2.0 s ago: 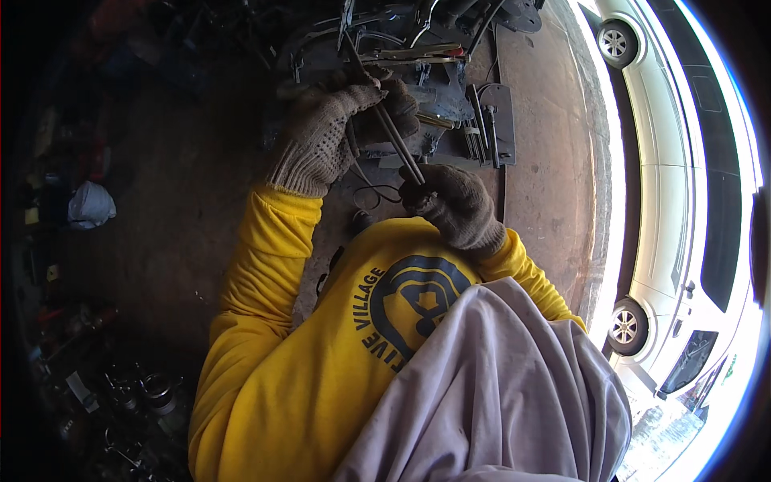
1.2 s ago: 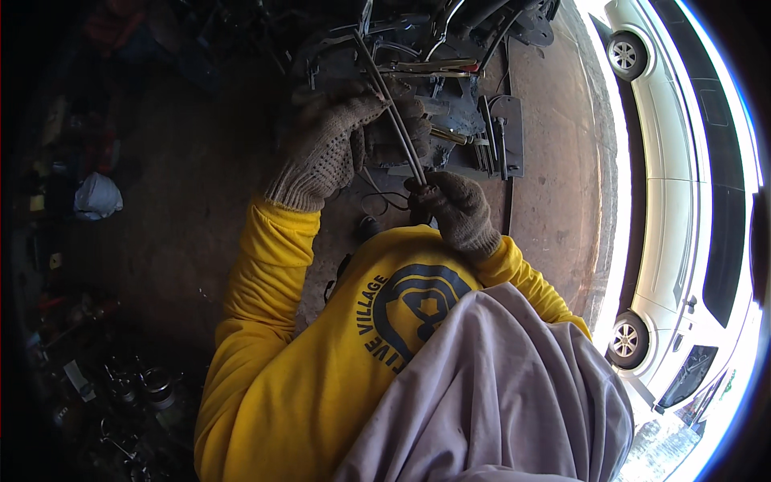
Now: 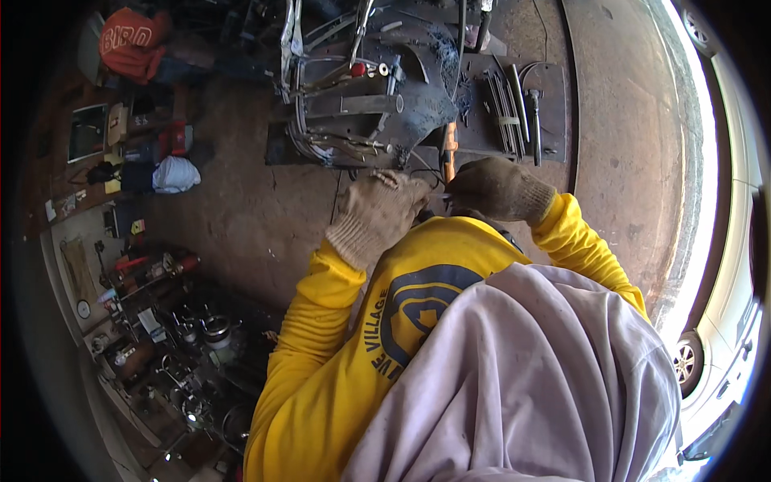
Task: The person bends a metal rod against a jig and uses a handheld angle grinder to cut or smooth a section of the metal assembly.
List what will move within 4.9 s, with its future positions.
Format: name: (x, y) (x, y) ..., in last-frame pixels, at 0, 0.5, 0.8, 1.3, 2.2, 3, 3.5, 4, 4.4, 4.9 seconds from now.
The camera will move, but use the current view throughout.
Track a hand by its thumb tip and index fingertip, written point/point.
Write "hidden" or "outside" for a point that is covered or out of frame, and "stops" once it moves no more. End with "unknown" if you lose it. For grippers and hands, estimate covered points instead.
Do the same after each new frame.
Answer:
curved steel rod: (436, 171) (485, 139) (450, 136) (306, 147) (270, 136) (294, 133) (300, 132) (309, 137) (308, 138) (309, 126)
curved steel rod: (438, 177) (490, 147) (455, 135) (450, 199) hidden hidden hidden hidden hidden hidden
left hand: (418, 205)/(419, 196) (467, 191)/(464, 176) (475, 157)/(477, 157) (322, 154)/(336, 146) (268, 130)/(282, 123) (295, 131)/(302, 124) (300, 130)/(310, 132) (302, 127)/(313, 124) (301, 129)/(311, 129) (301, 134)/(305, 132)
right hand: (460, 204)/(453, 194) (512, 201)/(504, 197) (483, 199)/(476, 193) (463, 177)/(456, 169) (449, 108)/(459, 99) (384, 193)/(391, 184) (328, 175)/(332, 173) (328, 168)/(330, 163) (331, 167)/(330, 162) (341, 170)/(339, 165)

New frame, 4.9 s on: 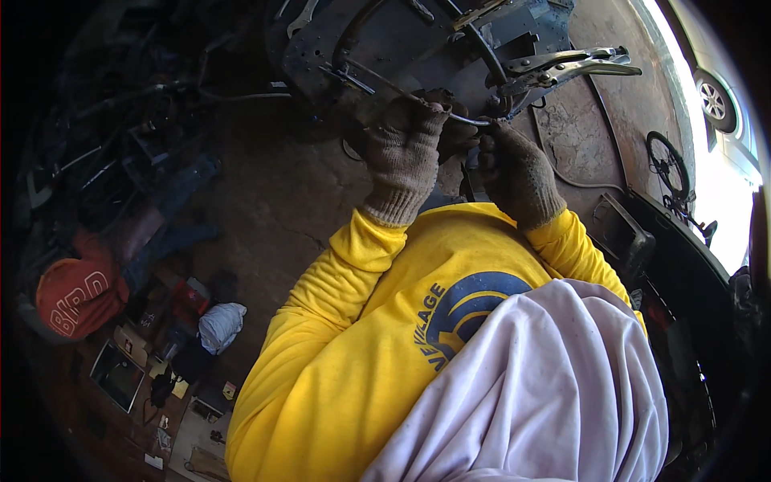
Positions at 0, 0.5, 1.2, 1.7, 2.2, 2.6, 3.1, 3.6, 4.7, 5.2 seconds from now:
curved steel rod: (416, 100) (415, 94) (417, 91) (421, 93) (423, 95) (430, 99) (417, 88) (431, 83) (445, 79) (430, 88)
left hand: (443, 106)/(440, 103) (441, 103)/(437, 102) (440, 91)/(426, 84) (441, 94)/(436, 89) (435, 98)/(427, 99) (439, 96)/(426, 98) (453, 96)/(440, 93) (464, 104)/(457, 91) (478, 104)/(467, 101) (462, 108)/(457, 105)
right hand: (500, 123)/(485, 122) (494, 125)/(482, 126) (495, 123)/(483, 123) (493, 127)/(480, 122) (479, 150)/(463, 148) (486, 130)/(462, 135) (493, 123)/(476, 128) (504, 120)/(483, 122) (512, 133)/(485, 132) (507, 165)/(501, 164)

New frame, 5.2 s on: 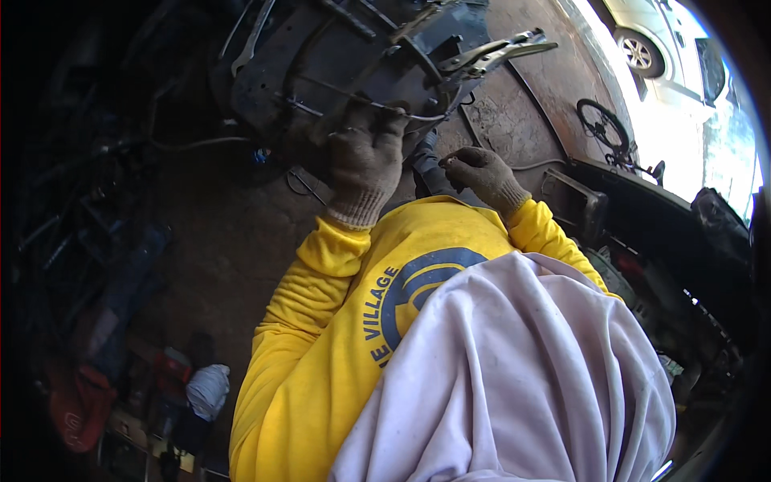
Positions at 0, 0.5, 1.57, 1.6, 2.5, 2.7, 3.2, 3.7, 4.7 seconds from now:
curved steel rod: (371, 104) (361, 110) (307, 120) (312, 123) (387, 117) (400, 125) (442, 149) (524, 100) outside
left hand: (404, 116)/(398, 114) (372, 108)/(366, 105) (346, 123)/(335, 95) (353, 131)/(341, 98) (425, 137)/(441, 120) (426, 137)/(441, 121) (451, 160)/(458, 153) (504, 127)/(507, 124) (497, 95)/(482, 78)
right hand: (451, 162)/(446, 163) (486, 235)/(486, 236) (492, 202)/(486, 204) (493, 203)/(488, 204) (500, 208)/(496, 209) (501, 213)/(498, 216) (499, 188)/(496, 192) (510, 133)/(507, 127) (470, 35)/(468, 44)

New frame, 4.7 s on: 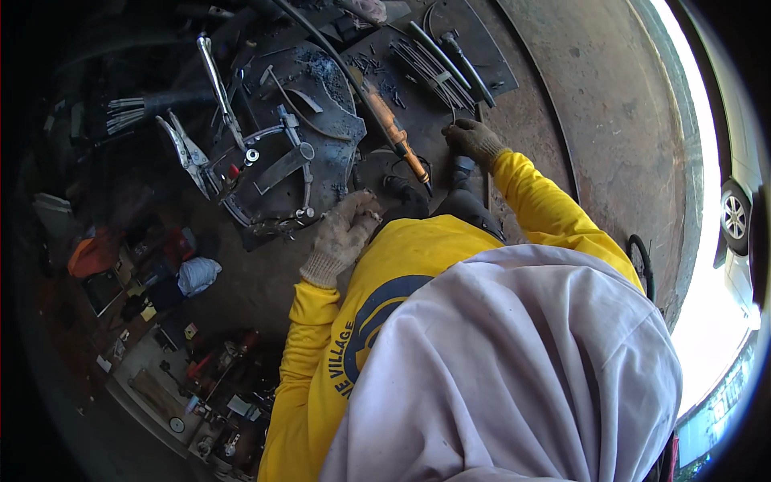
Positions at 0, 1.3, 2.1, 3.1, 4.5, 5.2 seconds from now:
curved steel rod: (296, 113) (296, 113) (296, 113) (329, 120) (216, 263) (241, 225)
left hand: (371, 220)/(371, 198) (361, 291)/(360, 282) (369, 286)/(367, 279) (357, 262)/(356, 250) (228, 258)/(228, 242) (265, 220)/(272, 211)
right hand: (445, 129)/(446, 136) (479, 182)/(485, 184) (383, 78)/(381, 68) (380, 154)/(386, 149) (414, 177)/(416, 164) (399, 246)/(406, 235)

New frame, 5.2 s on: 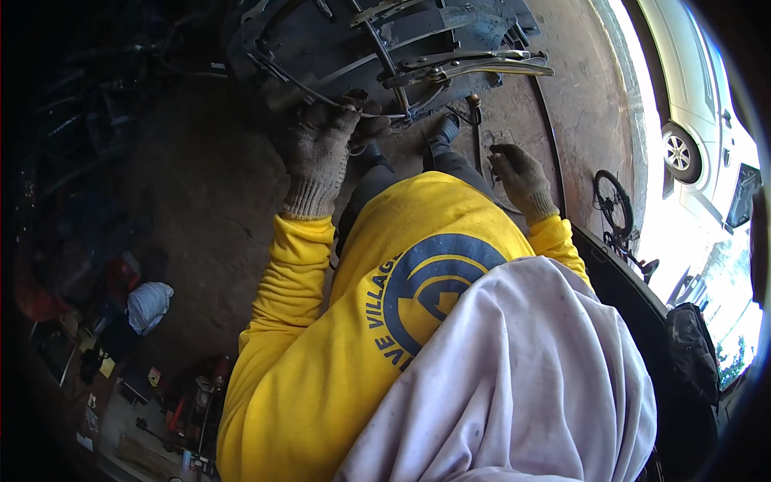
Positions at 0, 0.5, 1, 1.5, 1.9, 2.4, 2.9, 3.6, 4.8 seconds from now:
curved steel rod: (328, 102) (332, 99) (333, 85) (332, 88) (329, 94) (326, 100) (322, 101) (331, 93) hidden
left hand: (354, 108)/(362, 97) (357, 108)/(365, 98) (368, 103)/(370, 99) (367, 104)/(372, 100) (359, 103)/(363, 97) (352, 103)/(353, 99) (347, 105)/(348, 97) (355, 101)/(358, 97) (320, 146)/(322, 152)
right hand: (496, 157)/(493, 149) (497, 162)/(496, 154) (496, 163)/(495, 157) (493, 162)/(491, 156) (490, 158)/(489, 153) (492, 161)/(491, 157) (488, 158)/(486, 154) (466, 145)/(464, 136) outside

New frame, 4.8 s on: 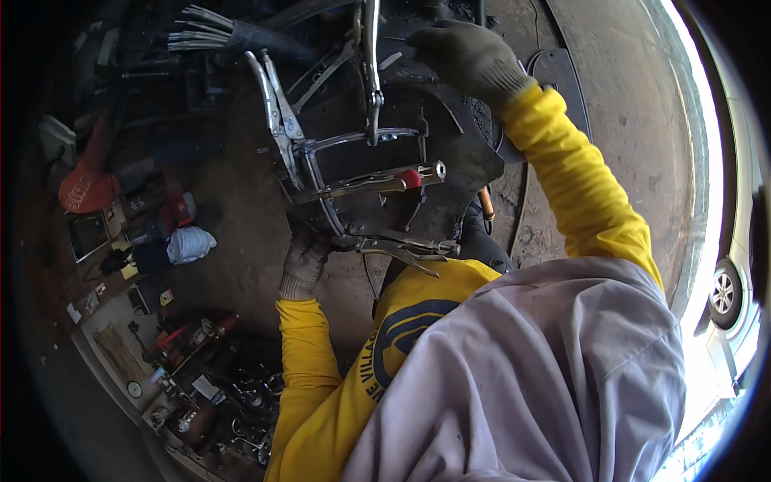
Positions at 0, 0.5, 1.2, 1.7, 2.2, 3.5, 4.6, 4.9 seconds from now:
white chalk stick: (389, 60) (358, 68) (283, 95) (258, 173) (276, 165) (268, 168) (469, 89) hidden
left hand: (319, 235)/(325, 236) (338, 230)/(340, 214) (361, 227)/(370, 223) (359, 234)/(362, 232) (357, 237)/(358, 234) (360, 236)/(362, 232) (359, 232)/(367, 232) (355, 224)/(361, 222)
right hand: (424, 54)/(417, 41) (403, 46)/(399, 38) (330, 71)/(314, 57) (272, 152)/(272, 147) (290, 143)/(297, 138) (282, 147)/(288, 139) (533, 116)/(525, 81) (536, 138)/(536, 124)

